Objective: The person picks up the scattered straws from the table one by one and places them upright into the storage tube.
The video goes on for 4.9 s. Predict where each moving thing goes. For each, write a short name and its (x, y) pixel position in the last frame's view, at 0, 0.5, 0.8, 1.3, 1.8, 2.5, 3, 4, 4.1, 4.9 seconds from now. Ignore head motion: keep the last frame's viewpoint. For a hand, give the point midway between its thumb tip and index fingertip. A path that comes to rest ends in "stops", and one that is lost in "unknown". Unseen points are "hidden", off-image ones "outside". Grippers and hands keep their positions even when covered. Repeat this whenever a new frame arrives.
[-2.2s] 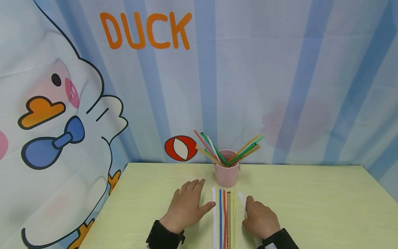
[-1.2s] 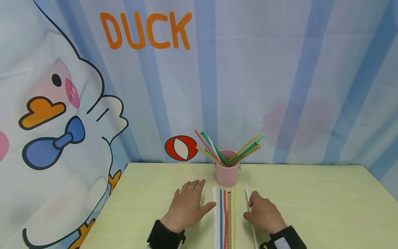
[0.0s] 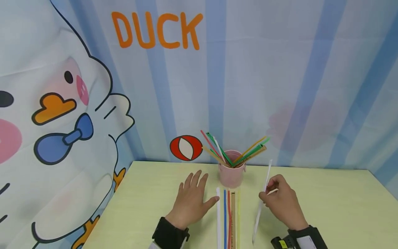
white paper-wrapped straw: (262, 201) (268, 184) (271, 171) (264, 153) (247, 161) stops
right hand: (260, 184) (265, 170) (268, 160) (261, 146) (248, 154) (247, 167) (248, 182) (249, 187) stops

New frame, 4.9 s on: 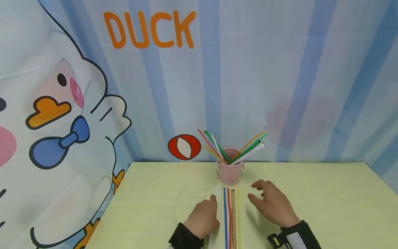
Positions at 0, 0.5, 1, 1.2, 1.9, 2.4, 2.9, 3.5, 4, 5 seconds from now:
white paper-wrapped straw: (215, 219) (213, 212) (215, 189) (211, 178) (204, 154) (210, 151) (214, 152) (218, 155) stops
left hand: (213, 206) (210, 207) (215, 187) (212, 178) (206, 153) (210, 148) (213, 150) (218, 154) (215, 163) (210, 180)

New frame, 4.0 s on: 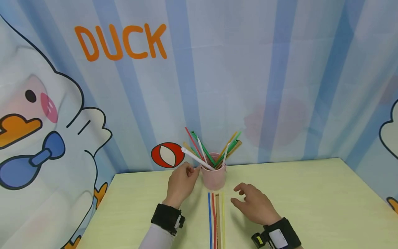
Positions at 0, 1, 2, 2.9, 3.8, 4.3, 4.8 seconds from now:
yellow straw: (224, 223) (224, 223) (223, 223) (231, 223) (235, 221) (245, 203) (246, 184)
left hand: (197, 168) (193, 185) (194, 192) stops
right hand: (229, 190) (225, 194) (221, 206) (225, 214) (228, 208) (239, 186) (241, 168)

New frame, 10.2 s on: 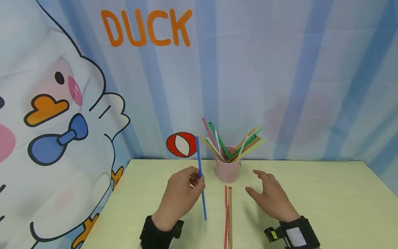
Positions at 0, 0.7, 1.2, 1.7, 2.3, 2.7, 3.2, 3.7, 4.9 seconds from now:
blue straw: (201, 178) (205, 147) (210, 151) stops
brown paper-wrapped straw: (230, 219) (230, 219) (230, 219) (230, 219) (230, 219) (230, 219) (230, 219) (240, 218) (256, 206)
left hand: (204, 174) (208, 146) (212, 151) (216, 158) (211, 167) (210, 170) stops
right hand: (247, 174) (246, 174) (245, 175) (245, 176) (243, 178) (236, 190) (230, 206) (235, 207) (246, 191)

